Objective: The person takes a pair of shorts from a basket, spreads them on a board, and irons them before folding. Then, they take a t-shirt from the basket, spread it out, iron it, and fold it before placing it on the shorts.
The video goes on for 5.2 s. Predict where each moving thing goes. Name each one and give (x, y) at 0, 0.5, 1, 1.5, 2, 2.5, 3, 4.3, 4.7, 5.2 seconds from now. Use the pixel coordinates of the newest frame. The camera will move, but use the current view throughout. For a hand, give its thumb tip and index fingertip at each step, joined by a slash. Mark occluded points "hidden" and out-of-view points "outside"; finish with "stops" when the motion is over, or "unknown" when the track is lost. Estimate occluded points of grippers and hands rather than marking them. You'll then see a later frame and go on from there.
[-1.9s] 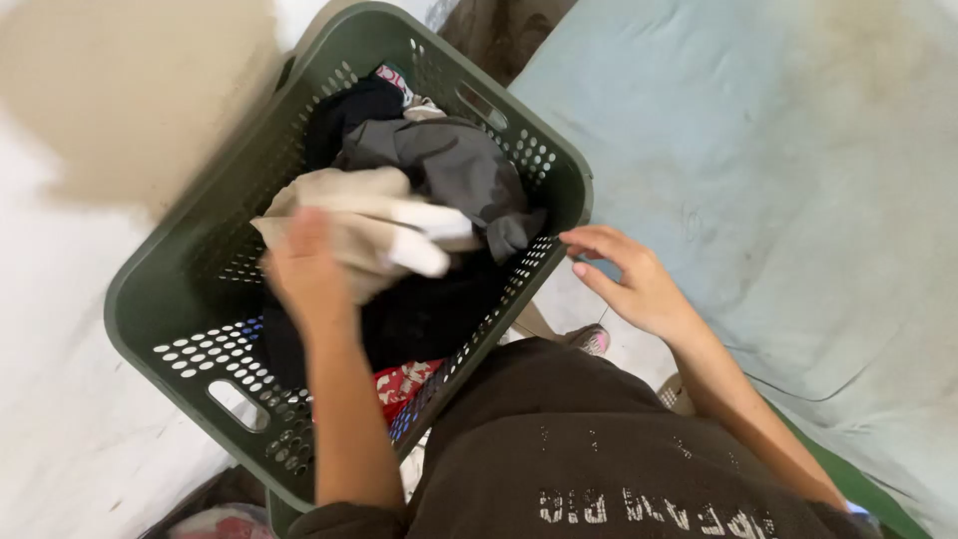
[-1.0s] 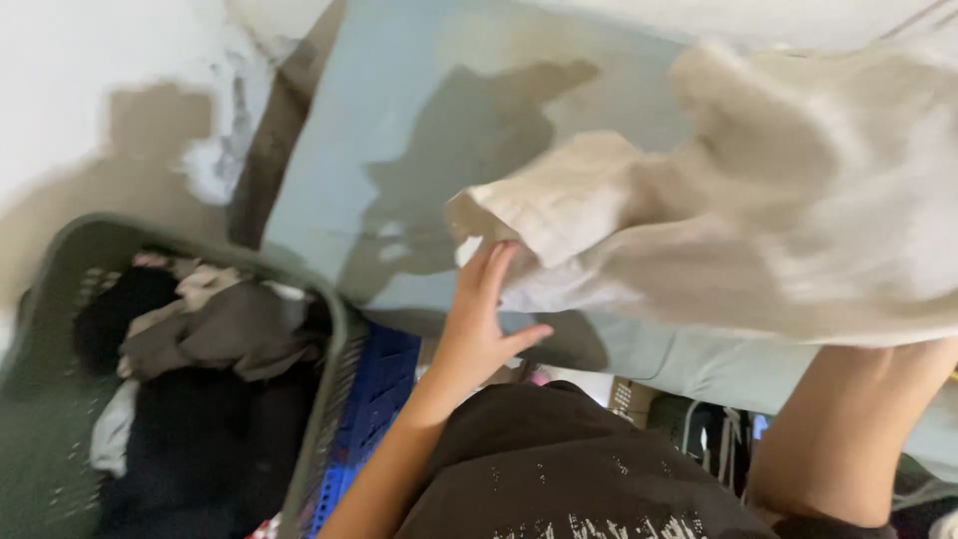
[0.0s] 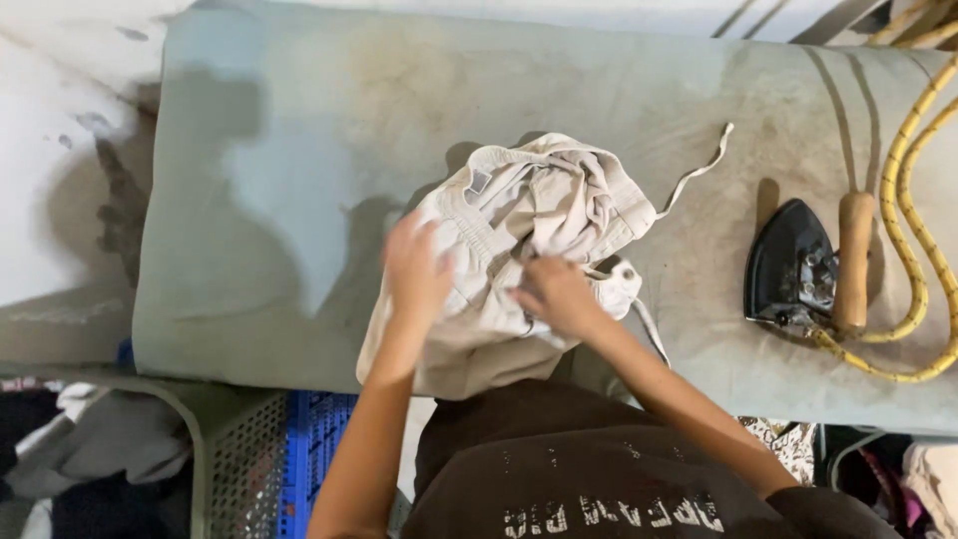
cream drawstring shorts: (506, 255) (561, 277) (603, 124) (523, 184) (513, 213) (519, 218) (523, 207) stops
left hand: (446, 257)/(432, 222) (521, 180)/(524, 159) (403, 220)/(376, 179) (463, 311)/(468, 264) (474, 240)/(454, 203) (465, 253)/(466, 218) (506, 334)/(515, 302) (526, 338)/(527, 331) (548, 348)/(553, 331) (406, 289)/(377, 269)
right hand: (516, 296)/(524, 272) (703, 286)/(675, 284) unknown

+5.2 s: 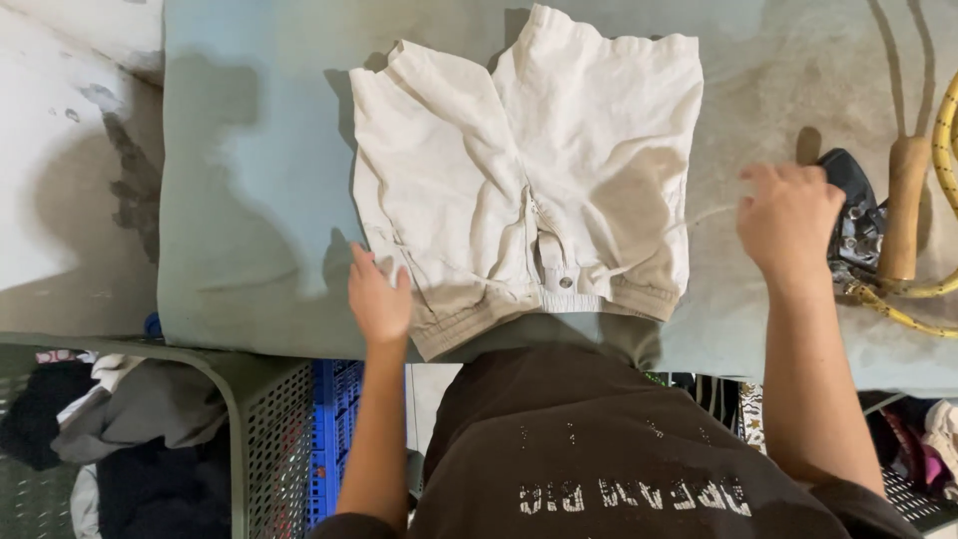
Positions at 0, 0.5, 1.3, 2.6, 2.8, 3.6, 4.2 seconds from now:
cream drawstring shorts: (524, 180) (523, 185) (523, 163) (544, 127) (530, 128) (575, 138) (564, 186)
left hand: (405, 266)/(376, 247) (482, 327)/(480, 289) (524, 273)/(544, 251) (572, 188)/(566, 150) (519, 100)/(493, 53) outside (441, 302)/(462, 289)
right hand: (739, 198)/(735, 179) (604, 305)/(605, 266) (593, 256)/(564, 230) (595, 216)/(623, 199) (581, 273)/(598, 242) outside (716, 307)/(706, 291)

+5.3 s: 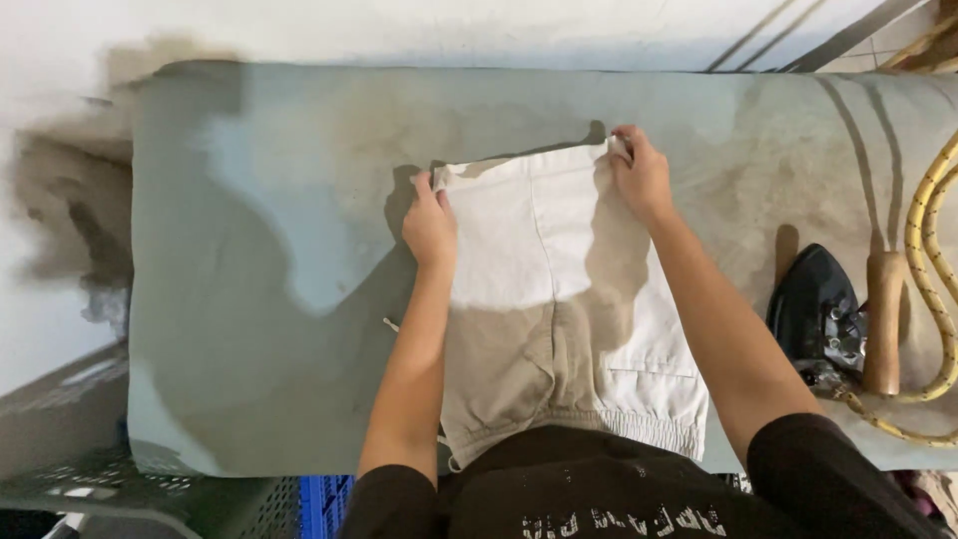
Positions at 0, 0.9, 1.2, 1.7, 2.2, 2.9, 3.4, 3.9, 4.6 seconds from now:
cream drawstring shorts: (557, 299) (564, 278) (567, 289) (544, 287) (554, 295) (550, 287) (537, 271) (549, 312) (546, 269)
black iron with wooden handle: (832, 317) (832, 317) (847, 326) (626, 320) (422, 282) (575, 217) (602, 401) (481, 379) (676, 358)
left hand: (448, 193)/(428, 172) (532, 315)/(533, 278) (482, 329)/(466, 292) (489, 387)/(439, 364) (468, 412)/(454, 397) (459, 425)/(449, 411) (455, 416)/(441, 398) (454, 422)/(440, 397) (456, 411)/(431, 397)
right hand: (618, 154)/(620, 129) (643, 298)/(654, 258) (858, 310)/(911, 271) (663, 260)/(659, 241) (445, 211)/(467, 206) (606, 166)/(627, 165) (651, 366)/(647, 349) (505, 285)/(521, 285) (693, 301)/(715, 313)

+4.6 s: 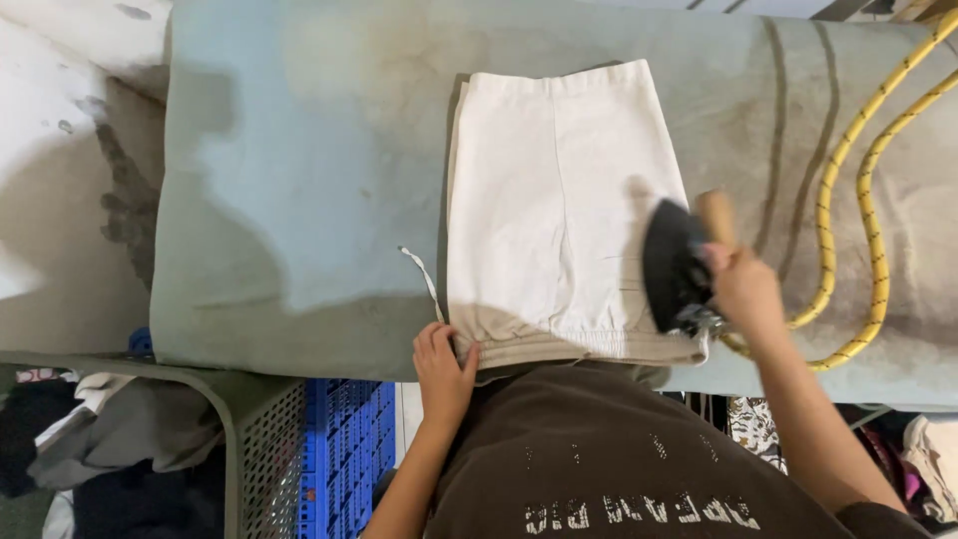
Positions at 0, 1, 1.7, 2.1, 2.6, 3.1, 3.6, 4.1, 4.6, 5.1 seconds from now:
cream drawstring shorts: (566, 217) (570, 232) (577, 242) (572, 231) (668, 13) (568, 217) (558, 214) (556, 206) (550, 218) (576, 190)
black iron with wooden handle: (689, 266) (672, 121) (791, 154) (791, 154) (791, 154) (791, 154) (753, 158) (622, 264) (642, 171) (507, 187)
left hand: (477, 347)/(453, 332) (479, 150)/(468, 135) (466, 140)/(457, 138) (481, 124)/(473, 107) outside (490, 337)/(498, 335) (453, 220)/(445, 211) (456, 130)/(479, 130) (454, 227)/(432, 225) (514, 354)/(507, 343)
right hand: (702, 250)/(723, 266) (679, 132)/(691, 96) (712, 114)/(720, 91) (638, 99)/(644, 93) outside (678, 340)/(667, 334) (761, 161)/(786, 144) (633, 282)/(628, 251) (646, 179)/(655, 151) (532, 186)/(525, 151)

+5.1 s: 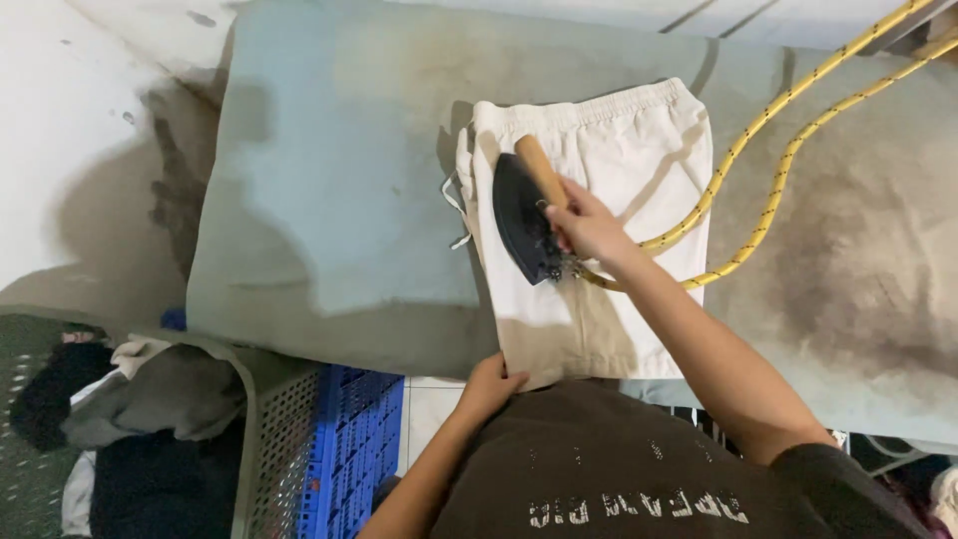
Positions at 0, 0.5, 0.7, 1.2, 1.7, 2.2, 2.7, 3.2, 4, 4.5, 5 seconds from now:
cream drawstring shorts: (596, 217) (587, 211) (585, 243) (586, 232) (602, 258) (593, 258) (592, 256) (598, 246) (597, 261) (602, 262) (581, 257)
black iron with wooden handle: (531, 213) (580, 241) (671, 244) (762, 246) (762, 246) (762, 246) (762, 246) (762, 246) (762, 246) (762, 246) (781, 260)
left hand: (524, 375)/(517, 363) (480, 293)/(478, 290) (476, 235)/(473, 229) (508, 204)/(502, 184) (479, 217)/(468, 205) (507, 202)/(502, 174) (497, 183)/(488, 172) (492, 175)/(493, 158) (491, 178)/(473, 174) (495, 155)/(475, 136) (475, 238)/(428, 211)
right hand: (554, 211)/(549, 177) (608, 244)/(608, 211) (697, 240)/(696, 224) (742, 200)/(763, 173) (523, 174)/(523, 146) (531, 174)/(532, 144) (539, 168)/(539, 139) (523, 170)/(537, 135) (658, 164)/(673, 129) (723, 140)/(725, 133) (799, 259)/(849, 222)

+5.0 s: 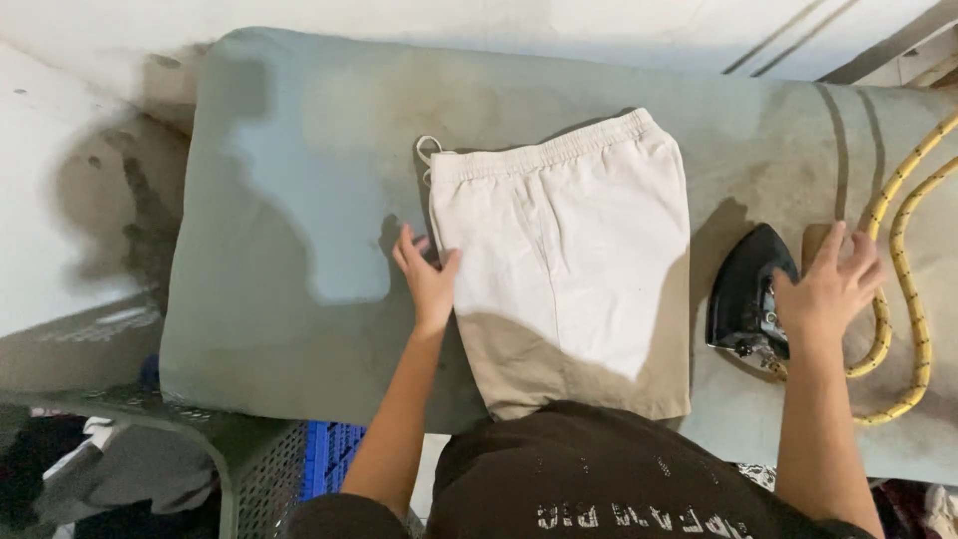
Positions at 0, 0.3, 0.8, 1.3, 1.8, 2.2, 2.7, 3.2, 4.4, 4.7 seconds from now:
cream drawstring shorts: (566, 269) (566, 264) (577, 284) (563, 268) (560, 278) (562, 283) (576, 273) (578, 265) (575, 299) (580, 284)
black iron with wooden handle: (763, 295) (748, 314) (495, 295) (564, 417) (660, 355) (590, 266) (809, 282) (813, 294) stops
left hand: (458, 252)/(408, 226) (495, 364)/(481, 355) (520, 419)/(516, 404) (496, 435)/(489, 428) (510, 423)/(509, 425) (508, 427)/(508, 427) (489, 416)/(493, 379) (517, 370)/(530, 361) (487, 336)/(478, 332) (472, 296)/(463, 285)
right hand: (784, 268)/(834, 233) (764, 298)/(781, 287) (524, 266)/(515, 227) (580, 409)/(579, 363) (672, 354)/(688, 315) (602, 257)/(612, 213) (822, 282)/(857, 242) (697, 330)/(680, 312) (680, 323)/(684, 307) (714, 286)/(722, 273)

